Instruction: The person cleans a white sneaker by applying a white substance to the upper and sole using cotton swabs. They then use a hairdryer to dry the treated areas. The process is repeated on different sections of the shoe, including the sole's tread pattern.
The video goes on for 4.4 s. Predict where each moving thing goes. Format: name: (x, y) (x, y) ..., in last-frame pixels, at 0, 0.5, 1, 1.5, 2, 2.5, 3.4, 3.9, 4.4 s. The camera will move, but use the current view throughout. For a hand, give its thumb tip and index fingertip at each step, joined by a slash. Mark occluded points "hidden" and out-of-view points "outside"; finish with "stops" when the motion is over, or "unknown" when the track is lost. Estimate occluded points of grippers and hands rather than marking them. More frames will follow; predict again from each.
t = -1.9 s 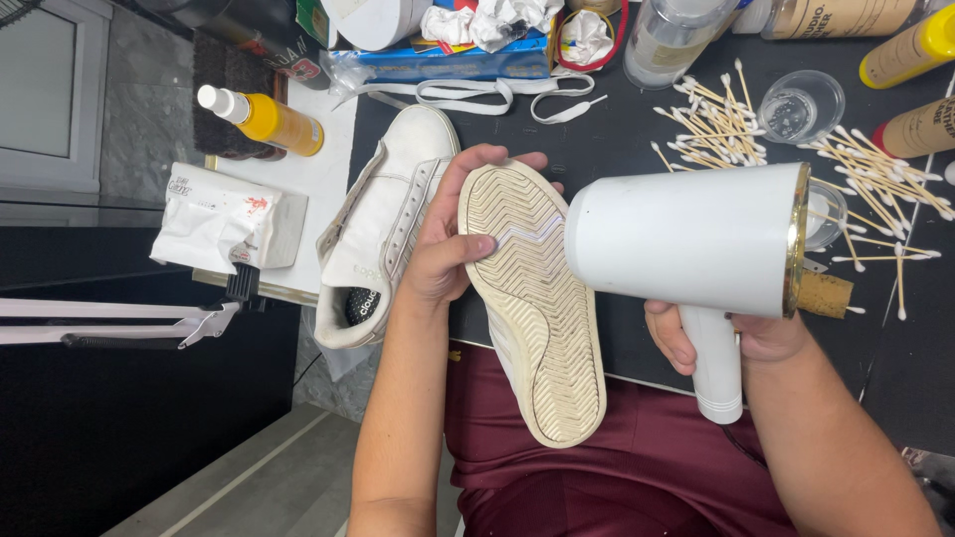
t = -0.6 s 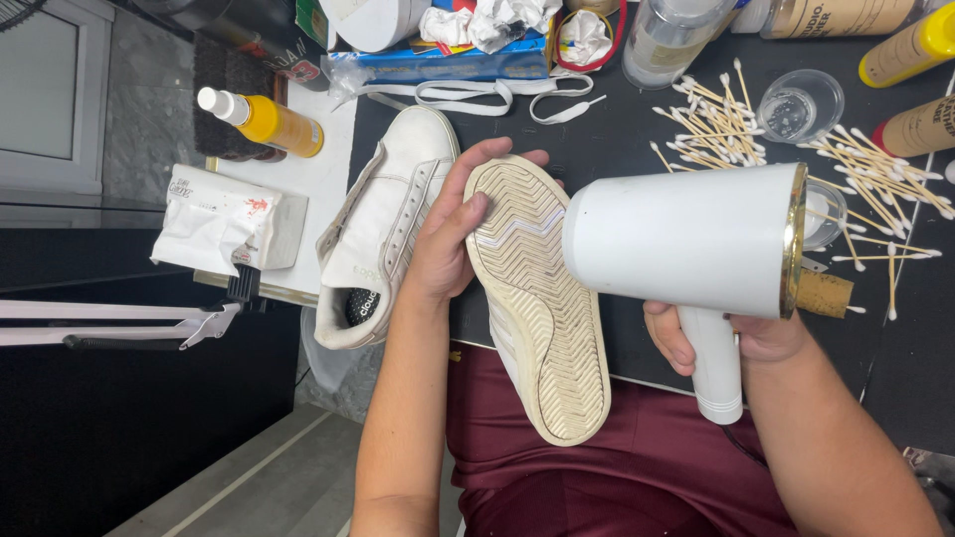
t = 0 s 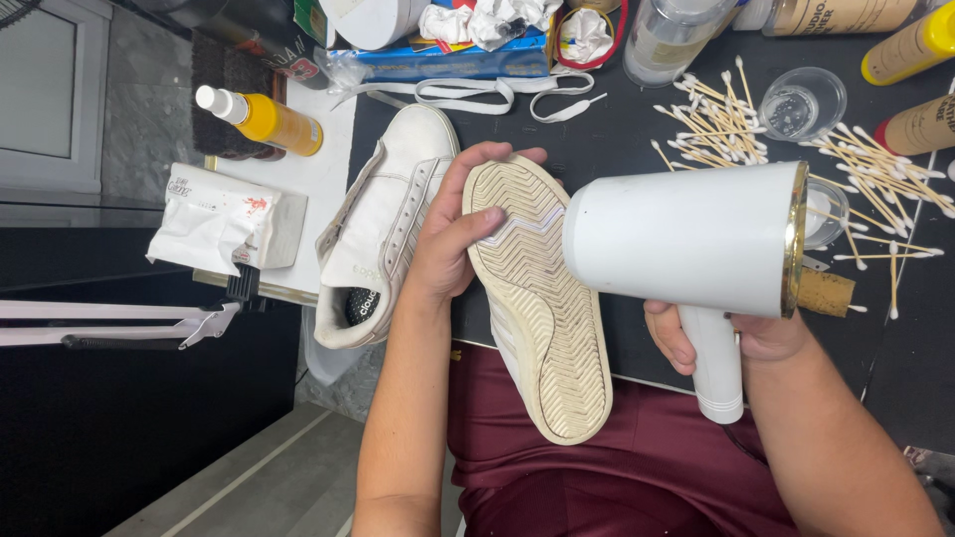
white hairdryer with gold rim: (689, 245) (689, 245) (687, 242) (696, 234) stops
left hand: (500, 212)/(507, 146) (503, 229)/(506, 149) (478, 218)/(511, 142) (498, 216)/(516, 148) (535, 224)/(523, 154) (543, 237)/(519, 150) (509, 241)/(510, 141) (532, 234)/(509, 147) (510, 237)/(520, 138)
right hand: (752, 311)/(659, 230) (755, 310)/(659, 235) (751, 305)/(658, 234) (760, 301)/(660, 274) (762, 297)/(666, 251) (768, 299)/(669, 240) (767, 298)/(678, 226) (765, 295)/(674, 222) (764, 301)/(671, 237)

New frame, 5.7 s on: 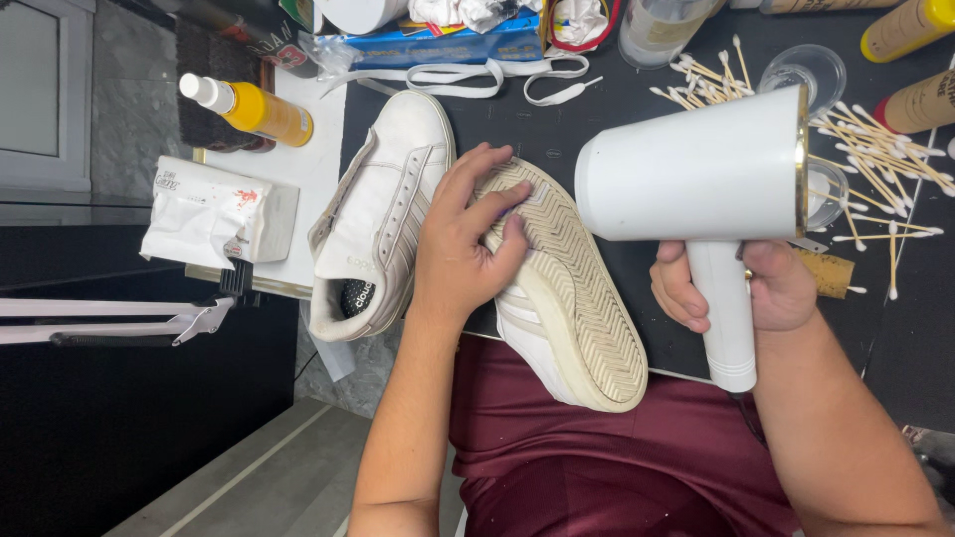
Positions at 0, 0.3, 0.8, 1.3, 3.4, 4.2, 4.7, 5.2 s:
white sneaker with cream herringbone sole: (560, 286) (556, 287) (544, 272) (612, 243) (588, 203) (577, 206) (582, 210) (597, 204)
white hairdryer with gold rim: (697, 176) (683, 178) (648, 188) outside hidden hidden hidden hidden
left hand: (519, 225)/(526, 196) (514, 224)/(504, 221) (570, 300)/(467, 185) (594, 280)/(577, 170) (569, 285)/(572, 187) (563, 292)/(559, 210) (562, 301)/(556, 209) (589, 302)/(584, 190)
right hand: (767, 246)/(668, 258) (750, 245)/(659, 255) (713, 266)/(614, 256) outside/(909, 442) unknown

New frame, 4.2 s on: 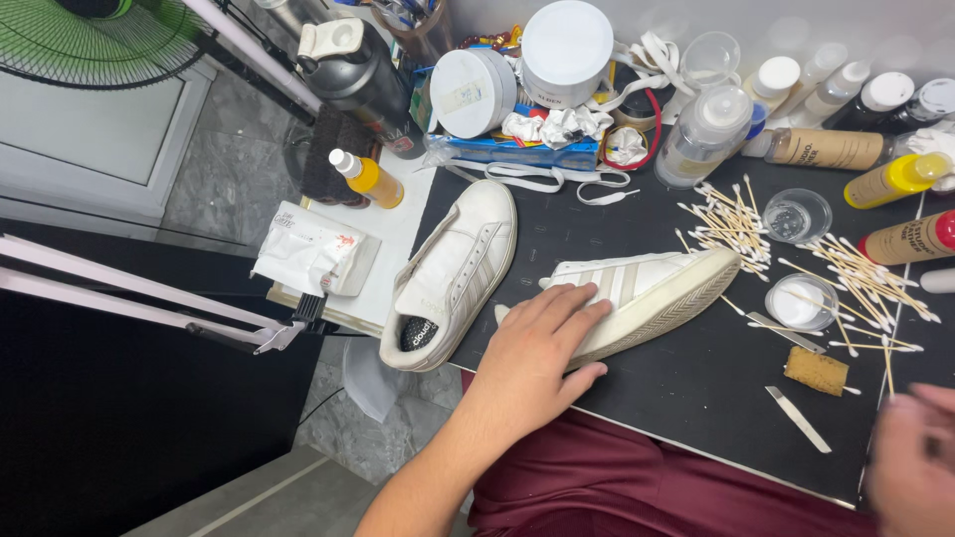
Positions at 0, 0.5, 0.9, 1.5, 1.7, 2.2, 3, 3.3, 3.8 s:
white sneaker with cream herringbone sole: (621, 304) (626, 308) (636, 306) (654, 310) (659, 317) (654, 319) (643, 312) stops
wooden cotton swab: hidden hidden hidden hidden hidden hidden (886, 334) (883, 332) (849, 331)
left hand: (601, 375)/(606, 305) (600, 383)/(604, 304) (621, 389)/(628, 292) (624, 370)/(640, 255) (624, 380)/(647, 267) (641, 373)/(657, 266) (633, 366)/(646, 259) stops

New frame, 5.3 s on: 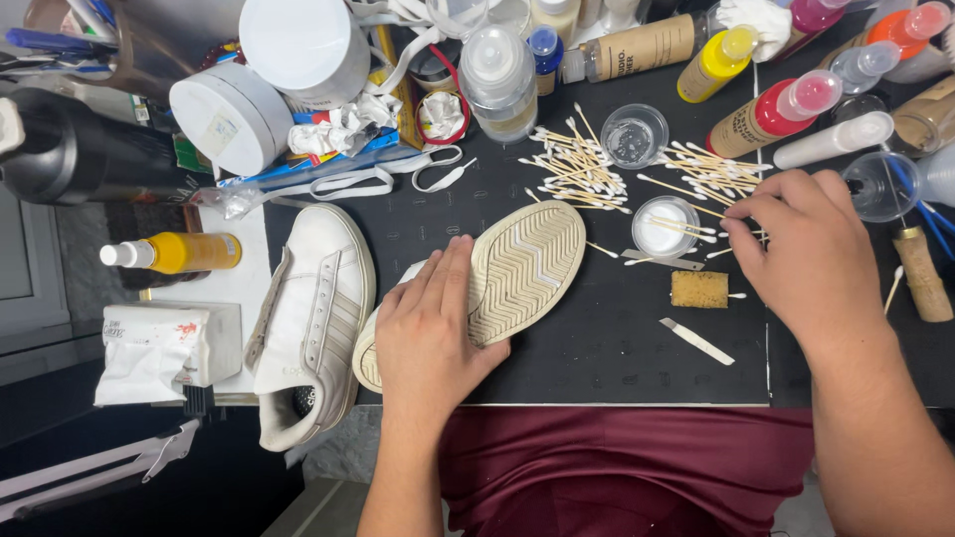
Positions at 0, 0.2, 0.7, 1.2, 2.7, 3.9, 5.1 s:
white sneaker with cream herringbone sole: (480, 294) (483, 295) (481, 297) (480, 295) (498, 300) (490, 313) (491, 314)
wooden cotton swab: (683, 225) (683, 225) (683, 225) (670, 224) (682, 224) (573, 321) (570, 324)
left hand: (498, 343)/(459, 238) (499, 346)/(463, 240) (498, 346)/(465, 241) (484, 358)/(458, 257) (524, 314)/(486, 217) (495, 290)/(484, 234) (493, 291)/(484, 236)
right hand: (731, 229)/(739, 223) (750, 232)/(762, 230) (708, 262)/(713, 249) (689, 251)/(693, 235) (689, 246)/(692, 235) (588, 322)/(585, 311) (583, 324)/(579, 314)

